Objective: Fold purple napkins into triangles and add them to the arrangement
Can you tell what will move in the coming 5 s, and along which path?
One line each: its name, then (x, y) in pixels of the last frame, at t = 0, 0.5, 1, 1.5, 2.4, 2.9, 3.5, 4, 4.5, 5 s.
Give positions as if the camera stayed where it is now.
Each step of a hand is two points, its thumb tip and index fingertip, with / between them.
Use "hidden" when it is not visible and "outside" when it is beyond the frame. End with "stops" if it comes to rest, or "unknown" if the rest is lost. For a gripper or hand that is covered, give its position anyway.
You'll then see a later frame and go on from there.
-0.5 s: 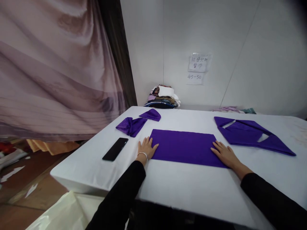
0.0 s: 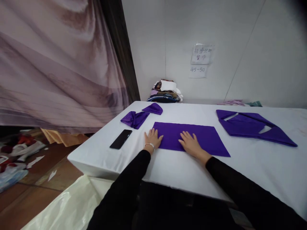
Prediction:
purple cloth napkin: (185, 136) (184, 136) (182, 137) (179, 135) (177, 138) (177, 138) (178, 135) (180, 136) stops
left hand: (162, 136)/(157, 130) (165, 136)/(160, 131) (156, 136)/(151, 130) (166, 135)/(163, 130) (172, 127)/(168, 122) (154, 123)/(151, 120) (162, 132)/(161, 128) (149, 136)/(153, 133) (163, 147)/(163, 140) (170, 145)/(175, 141)
right hand: (180, 140)/(181, 134) (192, 141)/(192, 134) (211, 143)/(209, 137) (191, 138)/(191, 132) (180, 128)/(181, 124) (202, 126)/(205, 122) (197, 133)/(199, 127) (209, 139)/(210, 133) (221, 154)/(220, 144) (227, 152)/(217, 146)

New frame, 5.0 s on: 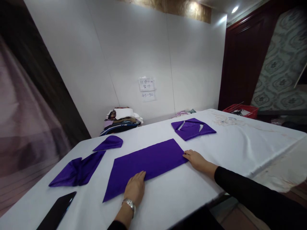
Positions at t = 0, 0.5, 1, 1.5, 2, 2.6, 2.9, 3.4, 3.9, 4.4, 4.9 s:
purple cloth napkin: (149, 163) (148, 163) (154, 165) (159, 171) (149, 173) (164, 176) (163, 176) (151, 171) (145, 172) (158, 167) (164, 164)
left hand: (141, 182)/(145, 173) (159, 169)/(161, 168) (163, 180)/(166, 175) (162, 196)/(163, 188) (159, 199)/(159, 194) (119, 185)/(114, 183) (120, 179)/(116, 179) (104, 186)/(102, 186) (106, 183)/(104, 187) (157, 152)/(156, 151) (153, 158)/(153, 156)
right hand: (190, 159)/(182, 157) (185, 163)/(176, 158) (194, 165)/(187, 165) (192, 161)/(187, 159) (168, 150)/(166, 151) (198, 172)/(193, 173) (176, 171)/(171, 167) (158, 162)/(155, 158) (152, 173)/(148, 166) (165, 150)/(160, 152) (168, 152)/(166, 150)

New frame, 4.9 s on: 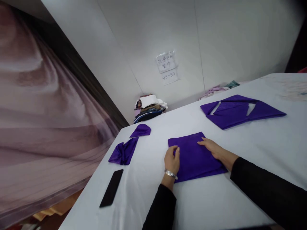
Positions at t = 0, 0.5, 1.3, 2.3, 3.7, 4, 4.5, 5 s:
left hand: (179, 149)/(179, 147) (184, 159)/(178, 151) unknown
right hand: (197, 143)/(194, 140) (203, 144)/(201, 134) (207, 147)/(208, 132) (211, 148)/(205, 133) (180, 174)/(172, 159) (165, 163)/(161, 155) (163, 144)/(163, 138) (181, 137)/(179, 134)

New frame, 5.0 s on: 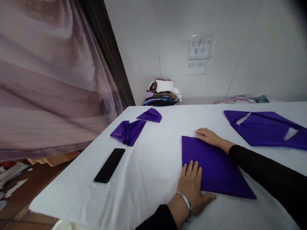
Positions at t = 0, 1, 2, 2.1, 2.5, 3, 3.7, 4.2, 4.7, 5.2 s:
purple cloth napkin: (212, 164) (202, 164) (200, 163) (200, 163) (202, 162) (201, 164) (203, 164) (199, 164) (198, 164) (200, 162)
left hand: (216, 196)/(203, 168) (187, 169)/(187, 159) (186, 154)/(178, 145) (186, 154)/(178, 145) (186, 154)/(178, 145) (188, 155)/(178, 145) (211, 210)/(201, 178) (187, 151)/(176, 142) (190, 153)/(179, 143) unknown
right hand: (197, 136)/(194, 133) (224, 167)/(216, 157) (185, 148)/(183, 139) (191, 144)/(189, 136) (199, 140)/(199, 132) (192, 154)/(189, 142) (192, 154)/(189, 142) (192, 153)/(189, 142) (194, 151)/(191, 140) (219, 157)/(214, 144)

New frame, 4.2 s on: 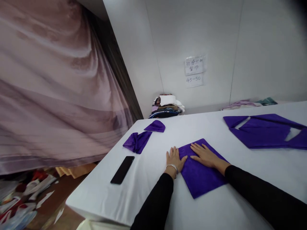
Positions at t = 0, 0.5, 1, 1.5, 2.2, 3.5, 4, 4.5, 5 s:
purple cloth napkin: (199, 167) (198, 167) (200, 165) (199, 165) (200, 166) (201, 160) (194, 158) (202, 175) (192, 169)
right hand: (191, 157)/(190, 147) (194, 155)/(191, 146) (216, 159)/(213, 148) (224, 171)/(218, 157) (184, 158)/(182, 149) (242, 168)/(229, 154) (226, 180)/(215, 160) (226, 189)/(216, 186) (204, 164)/(202, 165)

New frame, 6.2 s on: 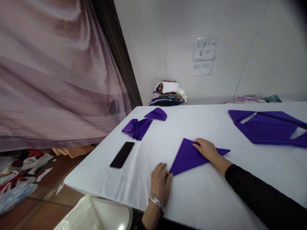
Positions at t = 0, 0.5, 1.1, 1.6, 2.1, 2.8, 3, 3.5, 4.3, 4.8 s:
left hand: (169, 175)/(170, 177) (167, 175)/(168, 178) (169, 175)/(170, 178) (199, 156)/(193, 147) (197, 155)/(190, 146) (198, 156)/(193, 144) (199, 157)/(194, 144) (185, 172)/(177, 157) (199, 173)/(184, 155) (196, 167)/(181, 150)
right hand: (194, 144)/(193, 144) (194, 144)/(194, 144) (194, 144)/(194, 144) (193, 143)/(193, 143) (202, 139)/(200, 138) (190, 154)/(184, 144) (183, 150)/(179, 141) stops

